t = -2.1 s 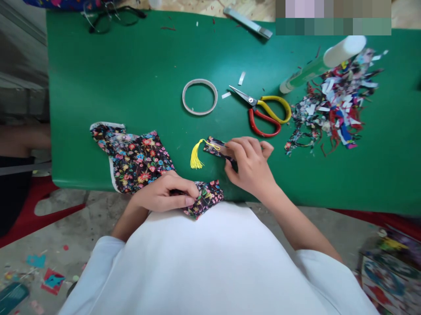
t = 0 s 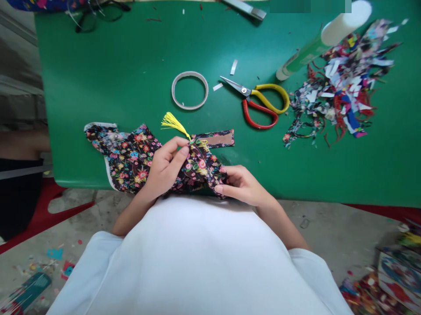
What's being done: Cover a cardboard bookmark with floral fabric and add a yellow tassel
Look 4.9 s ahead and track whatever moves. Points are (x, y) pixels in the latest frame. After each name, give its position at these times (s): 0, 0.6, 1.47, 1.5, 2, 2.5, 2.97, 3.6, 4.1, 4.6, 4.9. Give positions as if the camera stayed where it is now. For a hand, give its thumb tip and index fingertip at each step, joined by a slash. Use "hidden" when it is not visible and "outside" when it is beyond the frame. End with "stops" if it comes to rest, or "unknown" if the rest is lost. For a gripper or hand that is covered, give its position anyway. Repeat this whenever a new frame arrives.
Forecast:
black floral fabric: (145, 161) (163, 171) (196, 170) (196, 170) (194, 165) (195, 168) (194, 166) (196, 162) (164, 158) (161, 159) (160, 161)
left hand: (191, 145)/(190, 154) (199, 163)/(192, 174) (191, 157)/(190, 165) (190, 156)/(189, 164) (190, 150)/(190, 154) (190, 154)/(202, 155) (192, 144)/(196, 143) (198, 140)/(201, 139) (215, 164)/(221, 163) (223, 174)/(228, 175) (217, 167)/(223, 169)
right hand: (212, 187)/(215, 186) (243, 155)/(239, 161) (229, 160)/(225, 159) (229, 160)/(225, 159) (262, 148)/(246, 155) (262, 147)/(248, 151) (258, 142)/(248, 145) (267, 138)/(260, 139) (267, 161)/(246, 150) (250, 172)/(236, 160) (237, 166)/(235, 171)

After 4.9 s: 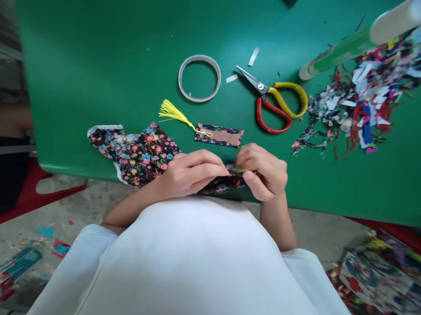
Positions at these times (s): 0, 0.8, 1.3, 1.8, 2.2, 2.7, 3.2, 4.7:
black floral fabric: (158, 157) (159, 148) (156, 147) (156, 146) (157, 147) (157, 147) (154, 148) (201, 160)
left hand: (221, 172)/(228, 174) (197, 154)/(202, 149) (191, 151)/(200, 143) (190, 149)/(199, 138) (190, 149)/(201, 136) (192, 149)/(199, 137) (192, 152)/(200, 138) (194, 164)/(197, 137)
right hand: (244, 173)/(239, 176) (214, 129)/(221, 129) (208, 121)/(214, 125) (206, 121)/(213, 124) (205, 122)/(213, 125) (206, 121)/(213, 126) (207, 120)/(213, 126) (264, 130)/(256, 123)

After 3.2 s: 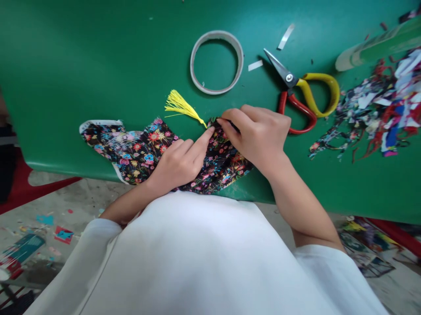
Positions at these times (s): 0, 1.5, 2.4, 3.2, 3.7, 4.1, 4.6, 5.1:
black floral fabric: (158, 147) (210, 161) (210, 159) (211, 161) (207, 169) (206, 166) stops
left hand: (202, 153)/(210, 136) (204, 166)/(207, 134) (205, 171)/(213, 137) (207, 164)/(222, 135) (209, 161)/(227, 132) (205, 167)/(229, 136) (193, 161)/(220, 144) (194, 164)/(217, 145)
right hand: (220, 116)/(224, 121) (286, 131)/(274, 120) (276, 130)/(273, 128) (280, 127)/(278, 120) (230, 157)/(219, 142) (225, 162)/(219, 141) (234, 167)/(226, 146) (230, 160)/(217, 137)

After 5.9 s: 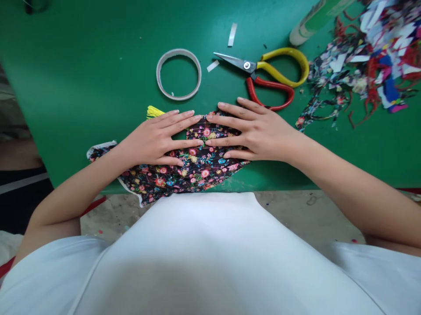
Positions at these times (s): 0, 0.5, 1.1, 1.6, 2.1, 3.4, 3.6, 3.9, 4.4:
black floral fabric: (192, 162) (195, 168) (201, 161) (200, 161) (197, 169) (197, 171) (198, 170) (197, 171) (196, 161)
right hand: (223, 156)/(207, 142) (232, 146)/(214, 130) (232, 152)/(214, 138) (235, 153)/(219, 141) (235, 142)/(219, 128) (240, 149)/(226, 131) (238, 150)/(228, 131) (241, 149)/(233, 132) (233, 134)/(220, 126)

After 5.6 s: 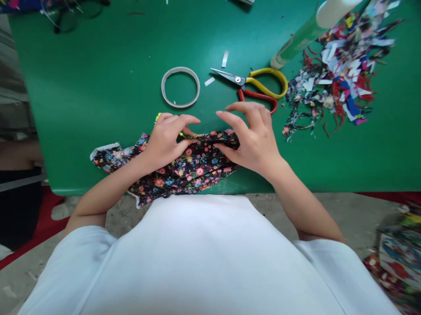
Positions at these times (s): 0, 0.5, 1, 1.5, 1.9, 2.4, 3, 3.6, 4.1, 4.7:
black floral fabric: (189, 164) (183, 165) (182, 162) (182, 160) (183, 158) (183, 156) (184, 158) (184, 162) (183, 164) (181, 169)
cardboard bookmark with yellow tassel: (212, 137) (203, 135) (199, 129) hidden hidden hidden hidden hidden hidden hidden
left hand: (192, 136)/(196, 121) (186, 132)/(191, 135) (191, 134)/(187, 135) (186, 129)/(179, 139) (190, 130)/(171, 147) (192, 132)/(177, 142) (188, 130)/(170, 144) (193, 140)/(171, 151) (191, 135)/(168, 151) (196, 144)/(173, 153)
right hand: (218, 140)/(212, 121) (218, 130)/(213, 134) (210, 140)/(225, 138) (216, 126)/(238, 133) (233, 113)/(234, 129) (220, 120)/(222, 127) (209, 130)/(225, 135) (208, 133)/(224, 137) (208, 132)/(231, 140) (200, 148)/(219, 147)

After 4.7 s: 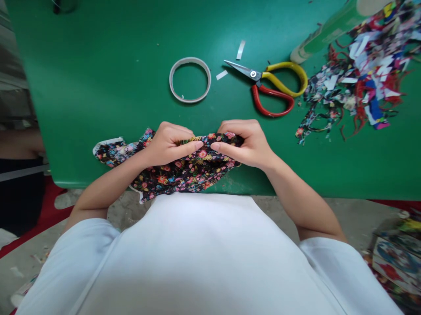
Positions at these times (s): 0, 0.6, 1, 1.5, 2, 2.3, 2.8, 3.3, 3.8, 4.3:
cardboard bookmark with yellow tassel: hidden (177, 135) (186, 125) (183, 127) (187, 124) (190, 122) (194, 119) (194, 117) (195, 119) (197, 126)
left hand: (205, 144)/(180, 151) (203, 140)/(179, 146) (205, 136)/(183, 140) (201, 144)/(184, 135) (198, 126)/(194, 116) (219, 130)/(206, 136) (204, 141)/(200, 143) (209, 130)/(192, 146) (214, 143)/(193, 152) (221, 159)/(190, 156)
right hand: (209, 148)/(229, 147) (219, 127)/(241, 138) (225, 124)/(251, 136) (222, 138)/(236, 145) (233, 134)/(230, 140) (224, 143)/(234, 151) (227, 140)/(245, 154) (228, 132)/(241, 150) (216, 148)/(234, 156) (212, 151)/(236, 159)

